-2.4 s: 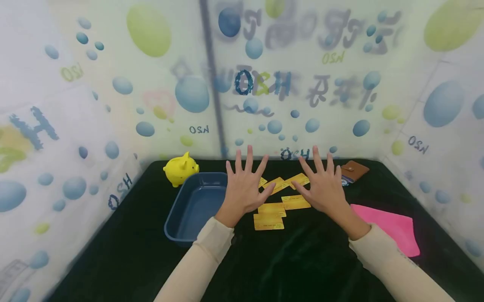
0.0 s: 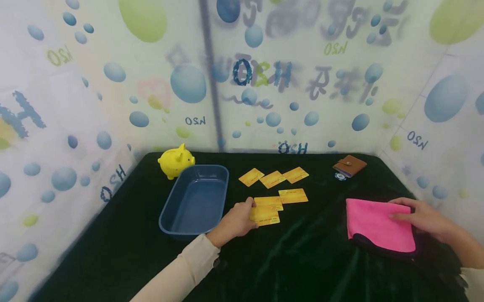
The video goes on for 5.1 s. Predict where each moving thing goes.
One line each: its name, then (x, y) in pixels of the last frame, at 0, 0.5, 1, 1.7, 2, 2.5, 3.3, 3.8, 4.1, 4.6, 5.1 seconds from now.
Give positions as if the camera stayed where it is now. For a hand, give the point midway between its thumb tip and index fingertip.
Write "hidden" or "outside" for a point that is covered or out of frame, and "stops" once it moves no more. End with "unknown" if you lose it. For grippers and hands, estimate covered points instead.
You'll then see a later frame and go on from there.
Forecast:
gold bank card: (265, 216) (267, 211) (276, 205) (282, 193) (285, 191) (286, 190) (283, 191) (280, 191) (280, 191) (283, 193) (287, 193)
pink cloth with black edge: (380, 226) (380, 225) (379, 223) (351, 208) (333, 199) (310, 198) (303, 191) (301, 190) (301, 190) (303, 197) (307, 199)
left hand: (254, 217) (259, 208) (265, 202) (271, 191) (275, 192) stops
right hand: (385, 211) (385, 211) (385, 206) (362, 187) (346, 183) (313, 185) (293, 197) (291, 196) (292, 196) (296, 192) (304, 189)

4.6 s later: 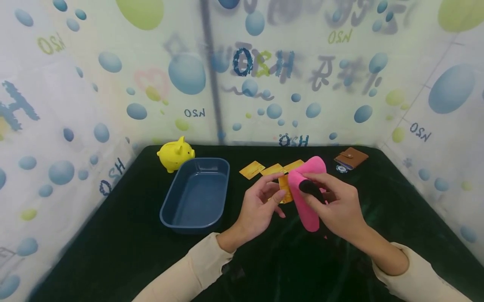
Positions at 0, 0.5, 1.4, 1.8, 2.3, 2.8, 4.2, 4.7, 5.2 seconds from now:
gold bank card: (287, 188) (290, 187) (294, 185) (293, 186) (297, 186) (283, 200) (297, 191) (293, 190) (291, 185)
pink cloth with black edge: (308, 192) (311, 194) (319, 197) (319, 198) (319, 198) (313, 196) (323, 199) (331, 190) (322, 195)
left hand: (281, 184) (282, 185) (274, 183) (275, 185) (281, 194) (278, 199) (280, 193) (278, 192) (277, 188)
right hand: (300, 187) (307, 184) (322, 174) (322, 174) (322, 173) (322, 174) (326, 173) (345, 168) (330, 176)

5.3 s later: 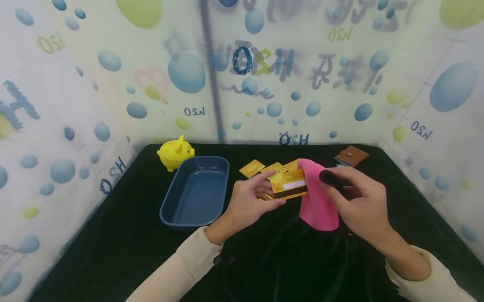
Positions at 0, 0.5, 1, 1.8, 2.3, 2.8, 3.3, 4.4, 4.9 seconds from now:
gold bank card: (289, 184) (282, 185) (279, 186) (284, 191) (285, 189) (274, 183) (247, 181) (207, 170) (197, 198)
pink cloth with black edge: (318, 195) (308, 186) (307, 182) (309, 189) (312, 202) (317, 195) (318, 192) (317, 196) (316, 198)
left hand: (277, 187) (279, 188) (281, 190) (281, 197) (274, 197) (259, 191) (233, 188) (195, 174) (192, 177)
right hand: (321, 179) (295, 189) (290, 193) (297, 192) (305, 182) (321, 173) (327, 169) (324, 172) (322, 174)

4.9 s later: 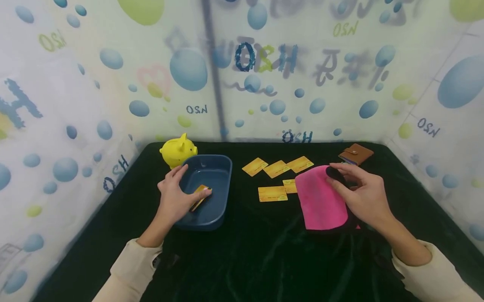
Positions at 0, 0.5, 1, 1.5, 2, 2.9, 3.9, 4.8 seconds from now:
gold bank card: (272, 194) (272, 194) (272, 194) (275, 195) (274, 194) (274, 196) (287, 189) (287, 188)
pink cloth with black edge: (321, 198) (320, 197) (327, 196) (332, 197) (331, 198) (331, 200) (325, 203) (308, 205)
left hand: (195, 176) (210, 177) (259, 195) (272, 193) (266, 192) (261, 195) (275, 186) (280, 192)
right hand: (326, 173) (327, 171) (334, 169) (340, 171) (340, 171) (339, 173) (330, 175) (300, 187)

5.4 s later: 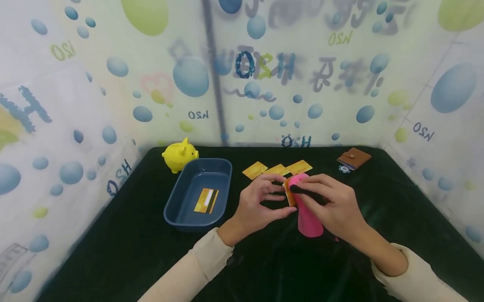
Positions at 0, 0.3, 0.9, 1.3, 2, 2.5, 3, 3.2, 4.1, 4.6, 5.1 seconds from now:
gold bank card: (290, 194) (290, 196) (292, 187) (288, 180) (289, 176) (290, 194) (291, 193) (291, 190) (290, 190) (279, 185) (287, 185)
pink cloth with black edge: (308, 208) (309, 210) (313, 207) (315, 206) (312, 209) (316, 210) (322, 208) stops
left hand: (281, 200) (280, 204) (279, 201) (276, 190) (270, 181) (273, 181) (276, 187) (278, 188) (276, 187) (271, 181) (276, 187)
right hand: (293, 192) (295, 191) (306, 181) (312, 180) (313, 181) (314, 182) (322, 179) stops

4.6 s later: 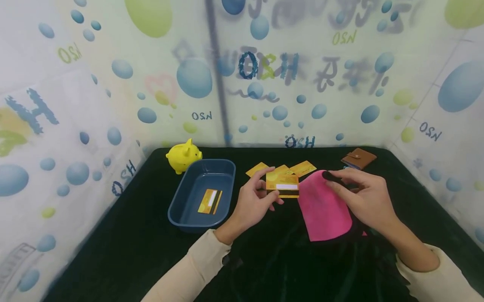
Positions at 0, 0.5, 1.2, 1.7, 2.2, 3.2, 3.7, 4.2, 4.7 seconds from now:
gold bank card: (283, 185) (290, 185) (295, 188) (292, 188) (286, 191) (293, 197) (294, 198) (286, 191) (247, 178)
pink cloth with black edge: (324, 207) (327, 208) (323, 201) (316, 194) (312, 180) (313, 204) (316, 210) (325, 205) (329, 205)
left hand: (274, 181) (279, 188) (284, 190) (285, 191) (287, 194) (289, 202) (288, 204) (272, 196) (236, 182)
right hand: (325, 179) (326, 181) (322, 176) (300, 190) (287, 197) (299, 195) (308, 191) (319, 185) (327, 184)

